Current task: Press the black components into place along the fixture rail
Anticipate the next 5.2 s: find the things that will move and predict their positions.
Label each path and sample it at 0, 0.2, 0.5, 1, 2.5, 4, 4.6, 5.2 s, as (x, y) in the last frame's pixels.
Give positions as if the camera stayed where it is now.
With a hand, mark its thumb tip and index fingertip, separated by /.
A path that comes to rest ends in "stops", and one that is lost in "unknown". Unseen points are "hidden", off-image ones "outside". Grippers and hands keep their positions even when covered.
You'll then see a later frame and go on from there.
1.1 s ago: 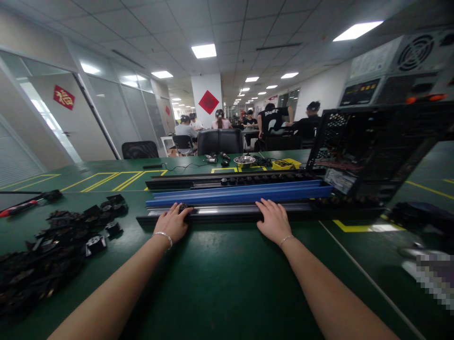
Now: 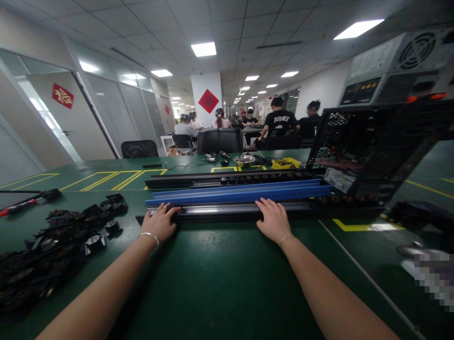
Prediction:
small black plastic component: (169, 208) (166, 208) (163, 208) (154, 209) (137, 209) hidden hidden hidden
left hand: (172, 223)/(179, 208) (169, 223)/(176, 208) (166, 223)/(172, 208) (158, 224)/(165, 208) (139, 221)/(145, 208) unknown
right hand: (262, 219)/(256, 202) (262, 219)/(256, 202) (262, 219)/(256, 202) (260, 219)/(255, 203) (259, 217)/(257, 213) (258, 217)/(257, 212) (305, 205)/(328, 197) (304, 205)/(324, 197)

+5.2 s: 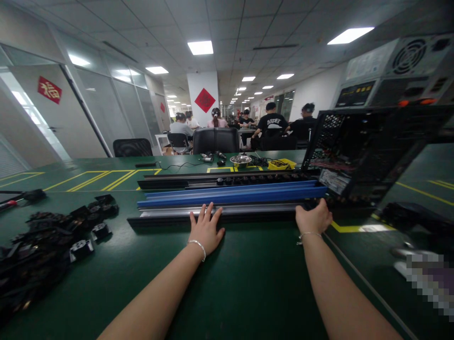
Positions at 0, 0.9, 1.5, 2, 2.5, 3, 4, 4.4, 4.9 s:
small black plastic component: (310, 204) (307, 204) (305, 204) (301, 204) (295, 205) (294, 205) (286, 204) (284, 205) (279, 205)
right hand: (301, 207)/(320, 199) (299, 207)/(312, 201) (298, 207)/(305, 203) (294, 206)/(302, 205) (289, 205)/(296, 205) (288, 205)/(295, 205) (280, 205)/(287, 206) (278, 205)/(284, 205) (274, 205)/(280, 206)

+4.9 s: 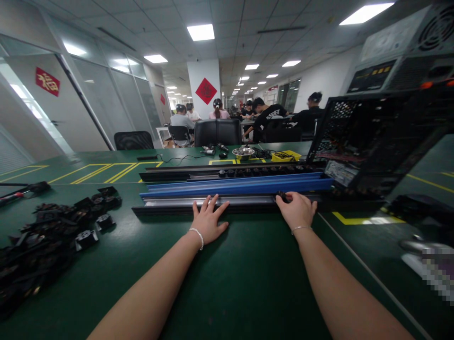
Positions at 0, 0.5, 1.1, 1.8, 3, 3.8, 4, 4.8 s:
small black plastic component: (283, 196) (277, 196) (269, 197) (260, 198) (251, 198) (248, 198) (246, 198) (230, 198)
right hand: (278, 197)/(284, 198) (273, 197)/(280, 199) (275, 199)/(275, 198) (270, 201)/(266, 200) (271, 208)/(259, 198) (268, 210)/(262, 203) (266, 210)/(262, 204) (260, 208)/(263, 206)

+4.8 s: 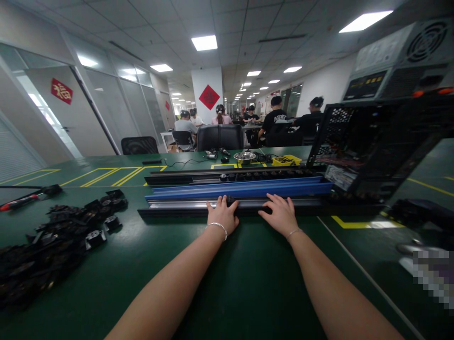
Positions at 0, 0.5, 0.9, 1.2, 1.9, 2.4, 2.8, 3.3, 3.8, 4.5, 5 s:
small black plastic component: (231, 201) (217, 201) (210, 200) (207, 201) (198, 201) (192, 202) (189, 201) (184, 201) (179, 202) (172, 203) (165, 204)
left hand: (237, 218)/(238, 202) (225, 216)/(225, 202) (218, 216)/(218, 202) (214, 216)/(214, 202) (205, 216)/(206, 202) (198, 215)/(199, 202) (194, 215)/(195, 203) (190, 215)/(191, 202) (185, 215)/(187, 203) (180, 213)/(180, 202) (175, 213)/(173, 203)

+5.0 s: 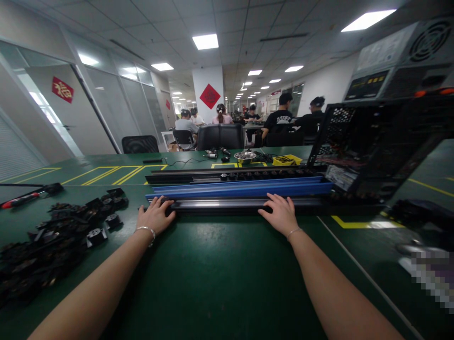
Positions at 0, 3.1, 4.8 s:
left hand: (175, 211)/(173, 201) (79, 231)/(75, 215) (221, 220)/(223, 202)
right hand: (259, 210)/(264, 210) (260, 210)/(264, 210) (318, 204)/(332, 196)

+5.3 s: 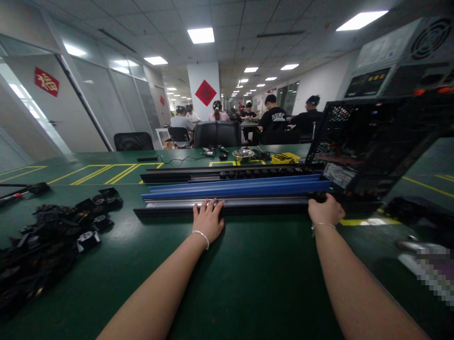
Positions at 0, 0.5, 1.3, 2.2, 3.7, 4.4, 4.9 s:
small black plastic component: (320, 197) (313, 198) (304, 198) (293, 198) (281, 198) (274, 198) (270, 198)

